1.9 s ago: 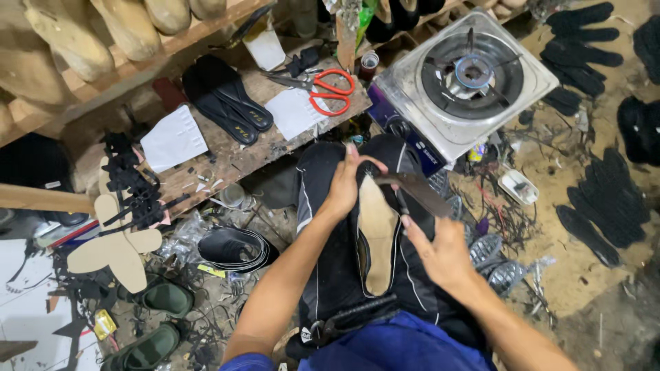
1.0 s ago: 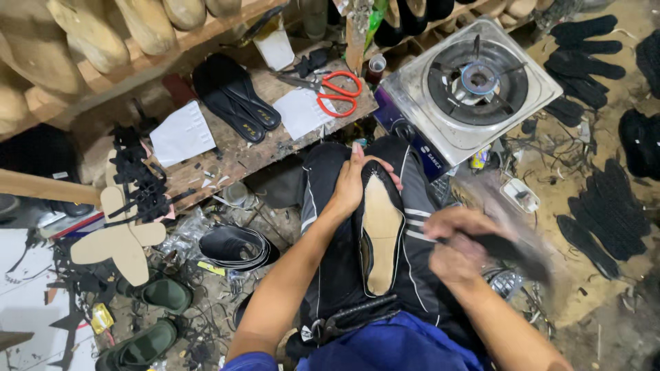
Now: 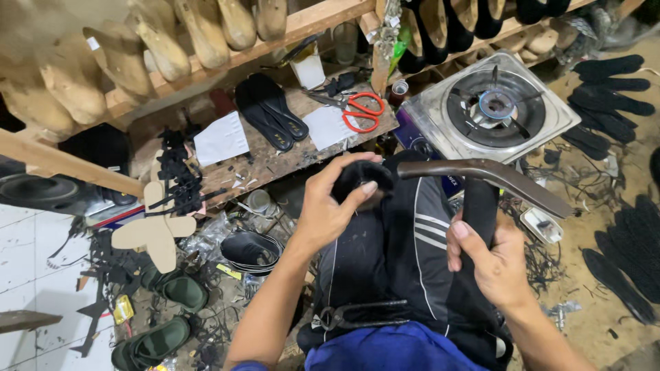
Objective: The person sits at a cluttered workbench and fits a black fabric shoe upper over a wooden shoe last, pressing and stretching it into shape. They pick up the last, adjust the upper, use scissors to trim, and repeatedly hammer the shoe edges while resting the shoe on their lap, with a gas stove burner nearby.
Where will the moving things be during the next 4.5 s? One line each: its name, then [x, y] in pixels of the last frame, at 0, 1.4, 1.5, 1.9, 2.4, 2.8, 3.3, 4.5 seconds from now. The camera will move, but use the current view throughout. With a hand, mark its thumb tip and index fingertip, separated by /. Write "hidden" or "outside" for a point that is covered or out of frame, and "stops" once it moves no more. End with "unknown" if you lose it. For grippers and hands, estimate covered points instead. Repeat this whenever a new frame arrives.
wooden shoe last with black fabric upper: [363, 188] [359, 175] [373, 187] [444, 200] [429, 182] [406, 206] [396, 210] [394, 237]
cobbler's hammer with curved metal head and black handle: [481, 196] [464, 326] [464, 318] stops
left hand: [368, 186]/[367, 157] [364, 177]/[357, 152] [365, 185]/[371, 159] [394, 172]/[398, 150] [410, 216]/[402, 178] [392, 230]/[395, 198] [382, 216]/[386, 192] [397, 227]/[394, 180]
right hand: [459, 225]/[456, 228] [469, 283]/[472, 280] [472, 261]/[472, 245] [466, 265]/[448, 222] [411, 276]/[448, 216] [435, 252]/[441, 202] [403, 304]/[410, 298] [395, 217]/[402, 185]

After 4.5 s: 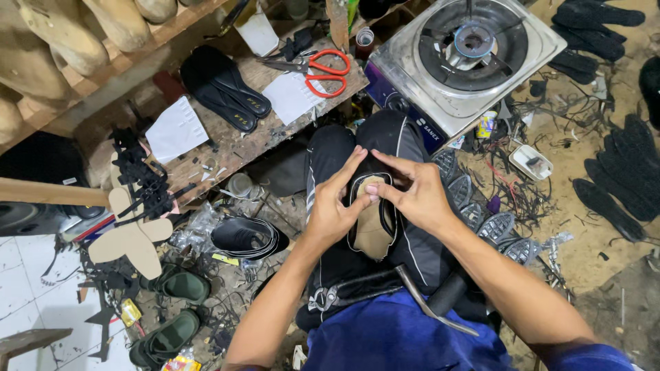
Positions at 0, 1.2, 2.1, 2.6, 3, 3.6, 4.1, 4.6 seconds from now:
wooden shoe last with black fabric upper: [372, 211] [358, 188] [361, 205] [357, 187] [357, 187] [364, 203] [358, 197] [353, 177]
dark metal lasting pincers: [353, 290] [353, 290] [353, 290] [353, 290] [357, 275] [398, 194] [394, 219] [384, 290]
left hand: [375, 200]/[364, 150] [372, 201]/[344, 157] [361, 222]/[360, 183] [363, 161]/[342, 114] [360, 162]/[343, 122] [368, 189]/[359, 150] [362, 179]/[347, 141] [350, 179]/[344, 144]
right hand: [371, 189]/[374, 153] [374, 206]/[378, 171] [392, 221]/[380, 197] [359, 287]/[359, 266] [352, 285]/[361, 268] [389, 215]/[392, 205] [383, 236]/[389, 229] [394, 196]/[399, 156]

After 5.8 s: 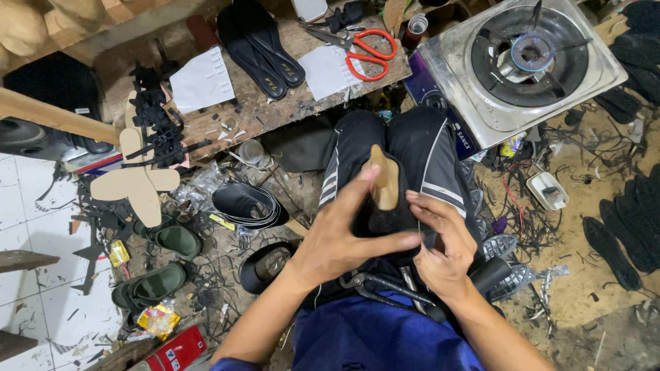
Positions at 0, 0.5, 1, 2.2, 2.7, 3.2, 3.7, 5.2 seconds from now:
wooden shoe last with black fabric upper: [387, 198] [377, 148] [388, 142] [376, 154] [373, 156] [381, 157] [387, 145] [402, 132]
dark metal lasting pincers: [384, 290] [372, 289] [407, 211] [382, 208] [378, 206] [391, 200] [395, 182] [427, 157]
left hand: [387, 245]/[405, 234] [341, 168]/[318, 151] [370, 157]/[375, 129] [342, 195]/[349, 160] [339, 205]/[348, 163] [360, 184]/[363, 152] [366, 172]/[362, 135] [405, 142]/[403, 108]
right hand: [411, 223]/[412, 205] [361, 301]/[366, 274] [390, 217]/[397, 206] [373, 220]/[380, 213] [371, 218]/[383, 214] [402, 229]/[401, 208] [405, 194]/[405, 183] [435, 171]/[441, 162]

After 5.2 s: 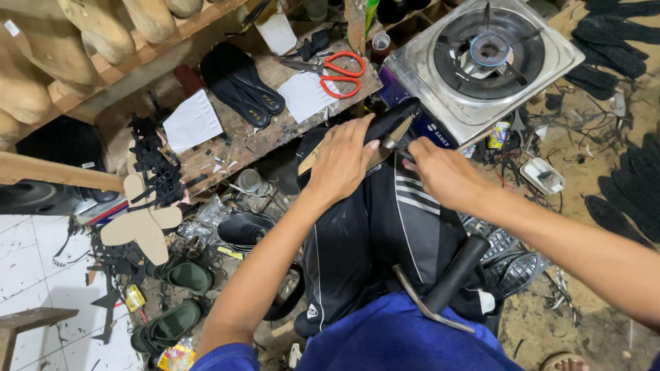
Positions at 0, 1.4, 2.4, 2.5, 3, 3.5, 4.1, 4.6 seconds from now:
wooden shoe last with black fabric upper: [373, 134] [370, 153] [362, 147] [356, 144] [356, 140] [359, 144] [363, 144] [358, 147]
cobbler's hammer with curved metal head and black handle: [443, 291] [515, 166] [425, 160] [405, 168] [369, 167] [362, 165] [354, 166] [399, 143]
dark metal lasting pincers: [406, 156] [398, 255] stops
left hand: [377, 143]/[370, 113] [367, 179]/[376, 130] [328, 165]/[321, 140] [327, 164]/[318, 139] [324, 161]/[314, 135] [325, 165]/[315, 139] stops
right hand: [412, 166]/[416, 157] [500, 197]/[514, 169] [400, 173]/[404, 159] [381, 179]/[384, 163] [367, 184]/[375, 181] [374, 184]/[382, 176] [369, 189]/[378, 177] [406, 166]/[414, 155]

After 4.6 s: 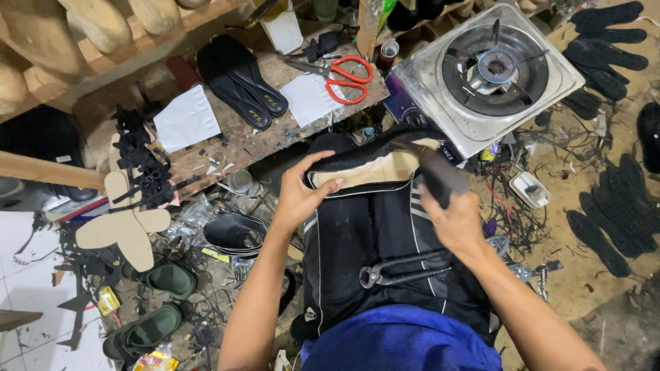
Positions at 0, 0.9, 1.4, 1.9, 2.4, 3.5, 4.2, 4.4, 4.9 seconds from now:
wooden shoe last with black fabric upper: [373, 165] [374, 171] [384, 198] [391, 170] [389, 166] [383, 160] [388, 154] [394, 153] [397, 157]
cobbler's hammer with curved metal head and black handle: [441, 177] [484, 181] [461, 326] [474, 338] stops
dark metal lasting pincers: [400, 270] [400, 270] [400, 270] [379, 282] [415, 212] [384, 199] [404, 180] [413, 178] [405, 221]
left hand: [339, 182]/[332, 155] [340, 191]/[331, 160] [346, 235]/[346, 203] [410, 182]/[426, 130] [368, 186]/[366, 165] [371, 174]/[365, 156] [391, 171]/[394, 140] [397, 171]/[400, 138] [409, 162]/[401, 134]
right hand: [424, 188]/[433, 178] [461, 200]/[462, 214] [459, 277]/[466, 270] [388, 291]/[393, 278] [406, 224]/[408, 218] [382, 213]/[395, 206] [425, 204]/[424, 190] [431, 202]/[431, 188] [406, 240]/[410, 235]

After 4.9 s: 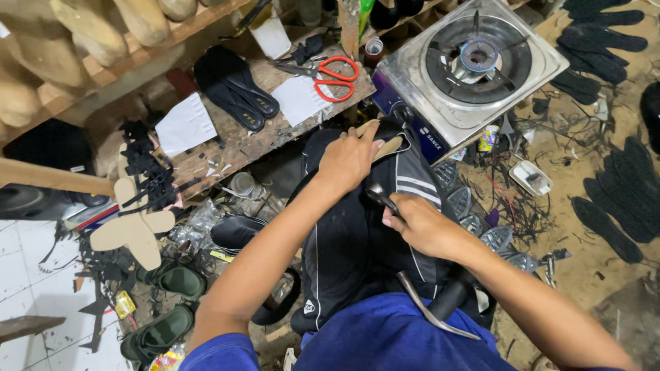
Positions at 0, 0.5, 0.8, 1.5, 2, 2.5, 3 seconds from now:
wooden shoe last with black fabric upper: [373, 142] [356, 164] [349, 166] [352, 164] [353, 159] [356, 156] [361, 155]
dark metal lasting pincers: [392, 207] [367, 225] [356, 218] [343, 216] [357, 213] [360, 208] [361, 209]
left hand: [384, 145]/[377, 120] [333, 219]/[329, 182] [327, 212]/[323, 177] [323, 215]/[322, 177] [326, 201]/[323, 171] [336, 190]/[334, 160] [344, 178]/[342, 150]
right hand: [386, 220]/[390, 216] [360, 235]/[354, 234] [342, 228]/[351, 220] [358, 233]/[357, 226] [375, 229]/[370, 215] [372, 220]/[369, 208] [363, 227]/[369, 222]

